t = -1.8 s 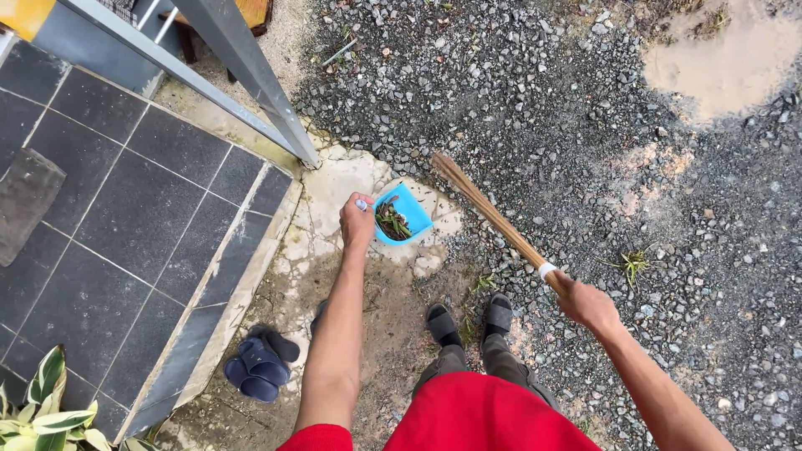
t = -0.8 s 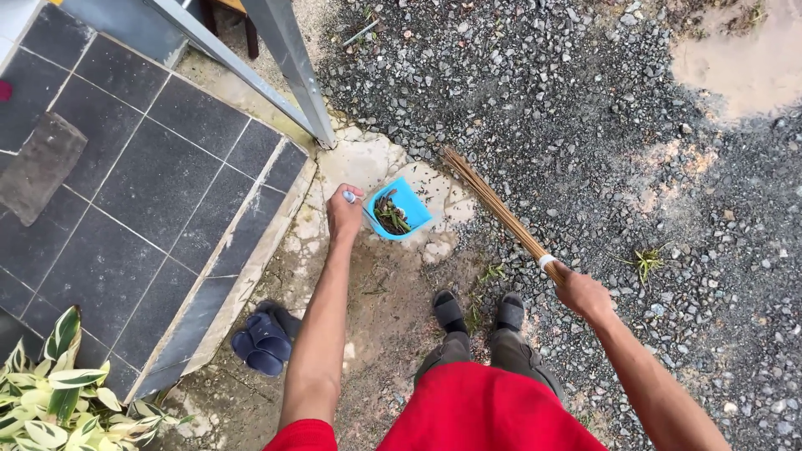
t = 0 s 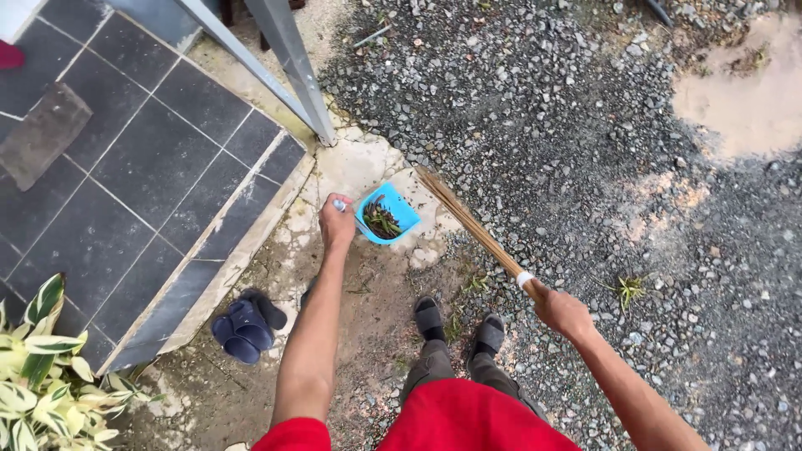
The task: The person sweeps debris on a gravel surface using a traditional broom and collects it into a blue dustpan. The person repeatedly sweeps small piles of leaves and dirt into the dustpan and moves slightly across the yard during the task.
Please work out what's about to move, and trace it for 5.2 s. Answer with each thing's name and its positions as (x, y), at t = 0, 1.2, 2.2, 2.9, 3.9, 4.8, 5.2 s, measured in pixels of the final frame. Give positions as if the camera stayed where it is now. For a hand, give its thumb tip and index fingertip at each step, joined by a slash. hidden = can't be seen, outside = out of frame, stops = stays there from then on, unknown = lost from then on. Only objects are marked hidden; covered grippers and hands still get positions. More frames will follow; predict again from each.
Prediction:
blue long-handled dustpan: (386, 214) (395, 243) (401, 249) (488, 161) (502, 116) outside outside
brown stick broom: (489, 243) (490, 282) (510, 280) (569, 236) (585, 147) (649, 55) (638, 27)
pile of leaves and twigs: (381, 220) (390, 248) (396, 257) (489, 167) (499, 121) outside outside
left hand: (349, 209)/(353, 205) (357, 234)/(362, 231) (360, 241)/(364, 238) (426, 233)/(420, 240) (474, 215)/(475, 220) (566, 111)/(565, 116) (539, 82)/(541, 83)
right hand: (536, 306)/(530, 283) (546, 338)/(539, 318) (567, 345)/(562, 322) (576, 296)/(590, 275) (592, 202)/(603, 194) (664, 104)/(664, 92) (656, 59)/(659, 56)

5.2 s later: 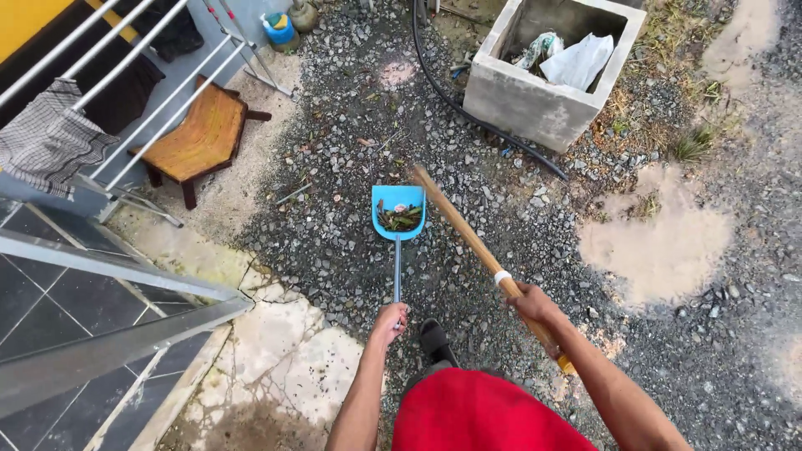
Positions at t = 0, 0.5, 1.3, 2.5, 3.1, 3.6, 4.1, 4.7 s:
blue long-handled dustpan: (399, 214) (386, 205) (400, 171) (396, 169) (401, 171) (404, 166) (402, 155) (396, 156)
brown stick broom: (489, 261) (505, 216) (502, 157) (479, 158) (468, 143) (483, 132) (481, 153) (439, 130)
pile of leaves and twigs: (400, 218) (386, 211) (398, 177) (396, 177) (399, 179) (402, 174) (400, 162) (396, 165)
left hand: (407, 308)/(407, 311) (383, 286)/(383, 289) (376, 200)/(370, 201) (383, 195)/(386, 192) (392, 192)/(394, 191) (391, 186)/(393, 184) (392, 187)/(393, 183) (391, 176)/(383, 169)
right hand: (504, 300)/(513, 284) (514, 246)/(524, 235) (531, 184)/(529, 171) (546, 173)/(532, 168) (511, 171)/(506, 162) (532, 164)/(528, 151) (513, 178)/(508, 174) (483, 159)/(478, 150)

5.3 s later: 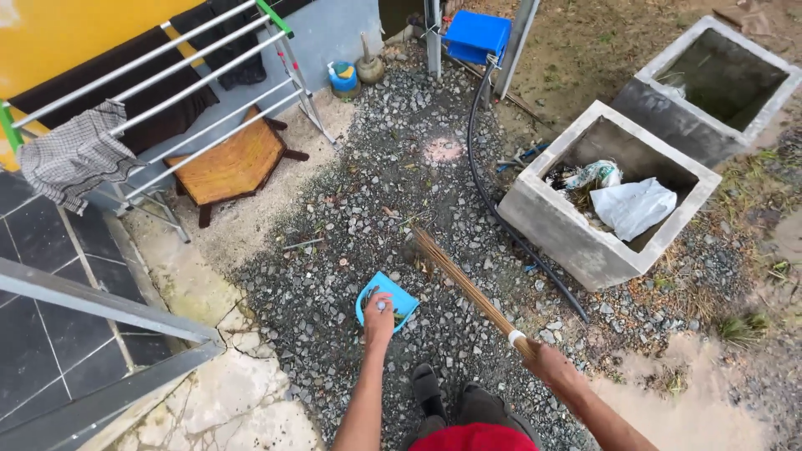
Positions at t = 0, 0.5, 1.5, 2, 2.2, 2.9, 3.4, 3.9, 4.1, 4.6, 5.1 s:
blue long-handled dustpan: (390, 301) (399, 296) (402, 272) (404, 272) (401, 274) (401, 275) (395, 285) (406, 292) (401, 291) (398, 301) (399, 317)
brown stick broom: (479, 298) (464, 264) (482, 256) (503, 261) (462, 245) (487, 262) (486, 270) (531, 288) (520, 303) (518, 364) (531, 349)
pile of leaves and twigs: (392, 310) (393, 303) (397, 279) (402, 282) (399, 283) (397, 282) (392, 292) (402, 300) (397, 298) (393, 309) (394, 323)
left hand: (388, 304)/(393, 299) (365, 288)/(371, 283) (372, 275)/(374, 269) (384, 272)/(387, 266) (381, 281)/(385, 274) (372, 294)/(376, 285) (366, 309)/(366, 298) (346, 305)/(344, 297) (360, 288)/(365, 283) (373, 285)/(376, 279) (365, 316)/(366, 309)
right hand: (528, 365)/(524, 341) (503, 322)/(504, 304) (527, 308)/(517, 292) (538, 302)/(532, 281) (502, 292)/(495, 275) (521, 298)/(514, 280) (520, 300)/(513, 285) (566, 325)/(558, 306) (561, 345)/(551, 324) (571, 421)/(556, 390) (574, 402)/(562, 378)

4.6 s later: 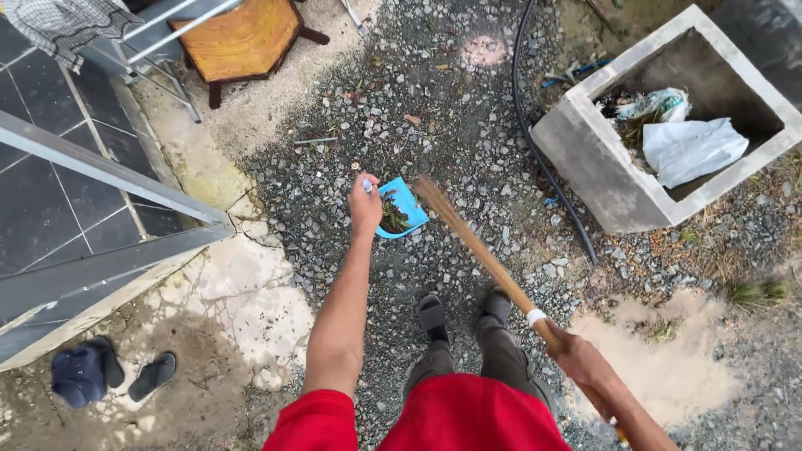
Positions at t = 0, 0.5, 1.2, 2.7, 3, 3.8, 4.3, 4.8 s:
blue long-handled dustpan: (399, 209) (397, 226) (395, 231) (365, 192) (370, 189) (373, 187) (368, 165) (371, 166)
brown stick broom: (511, 289) (528, 277) (547, 255) (474, 228) (445, 222) (445, 243) (429, 225) (433, 231)
pile of leaves and twigs: (392, 217) (391, 231) (390, 238) (366, 197) (372, 196) (374, 192) (368, 171) (370, 174)
left hand: (375, 189)/(378, 183) (362, 219)/(364, 212) (325, 239)/(326, 236) (346, 289)/(339, 281) (379, 304)/(369, 292) (403, 285)/(406, 298) (405, 270)/(403, 278) (408, 272)/(406, 281)
right hand: (550, 349)/(544, 319) (558, 332)/(553, 309) (580, 310)/(576, 284) (506, 286)/(507, 259) (467, 275)/(470, 251) (465, 290)/(467, 264) (449, 273)/(451, 249) (456, 277)/(456, 256)

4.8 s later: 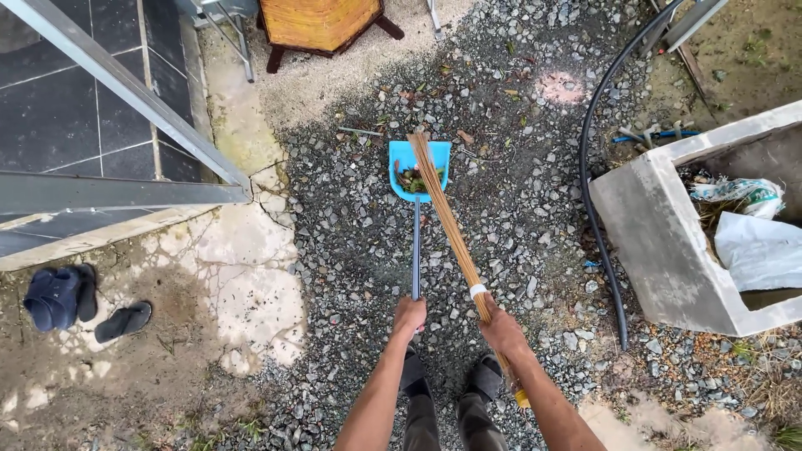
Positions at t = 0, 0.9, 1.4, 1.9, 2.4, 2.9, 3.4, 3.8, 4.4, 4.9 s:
blue long-handled dustpan: (417, 173) (413, 170) (416, 162) (435, 153) (440, 129) (465, 91) (534, 10) outside outside outside
brown stick broom: (466, 263) (462, 258) (462, 248) (510, 238) (544, 171) (570, 135) (628, 79) (621, 52) (588, 24) (640, 45)
pile of leaves and twigs: (414, 180) (410, 176) (412, 169) (435, 161) (441, 136) (466, 99) (530, 19) outside outside (513, 5)
left hand: (423, 299)/(418, 309) (417, 298)/(414, 306) (391, 261)/(385, 249) (399, 221)/(398, 219) (418, 190)/(410, 194) (431, 128)/(434, 130) (490, 37)/(489, 40) (502, 3)/(498, 8) (489, 12)/(486, 15) (493, 6)/(489, 11)
right hand: (478, 325)/(485, 299) (475, 325)/(481, 297) (486, 322)/(487, 289) (531, 289)/(528, 257) (557, 205)/(566, 196) (580, 164)/(590, 158) (648, 113)/(649, 98) (644, 83)/(643, 71) (614, 59)/(611, 52) (678, 87)/(673, 73)

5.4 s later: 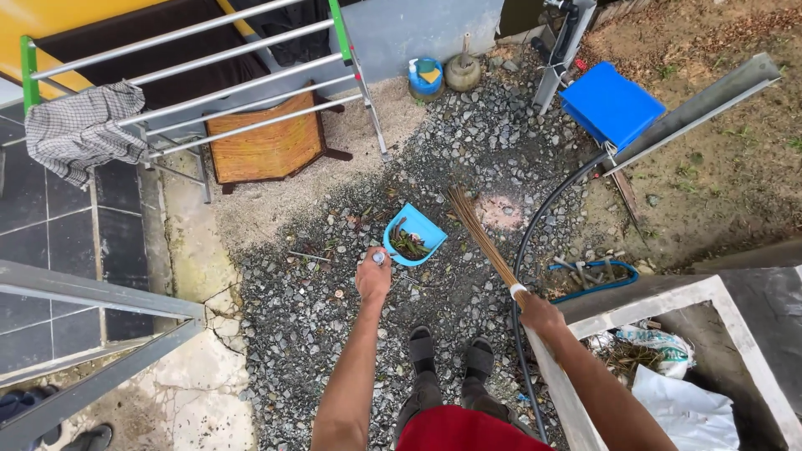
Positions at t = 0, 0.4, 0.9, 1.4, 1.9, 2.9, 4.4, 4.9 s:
blue long-handled dustpan: (414, 237) (417, 239) (419, 259) (420, 265) (417, 241) (415, 242) (435, 229) (428, 231)
brown stick broom: (500, 264) (522, 291) (508, 288) (546, 294) (532, 309) (532, 317) (498, 298) (489, 297)
pile of leaves and twigs: (407, 243) (412, 247) (415, 267) (412, 270) (408, 246) (406, 244) (434, 234) (428, 236)
left hand: (387, 254)/(385, 253) (382, 255)/(382, 252) (364, 272)/(365, 270) (370, 271)/(371, 267) (388, 226)/(386, 222) (387, 233)/(387, 228) (427, 321)/(414, 308) (429, 314)/(419, 299)
right hand: (527, 313)/(525, 294) (541, 344)/(544, 318) (542, 351)/(540, 326) (564, 350)/(566, 323) (559, 380)/(559, 352) (565, 388)/(567, 353) (515, 343)/(520, 315) (503, 347)/(511, 316)

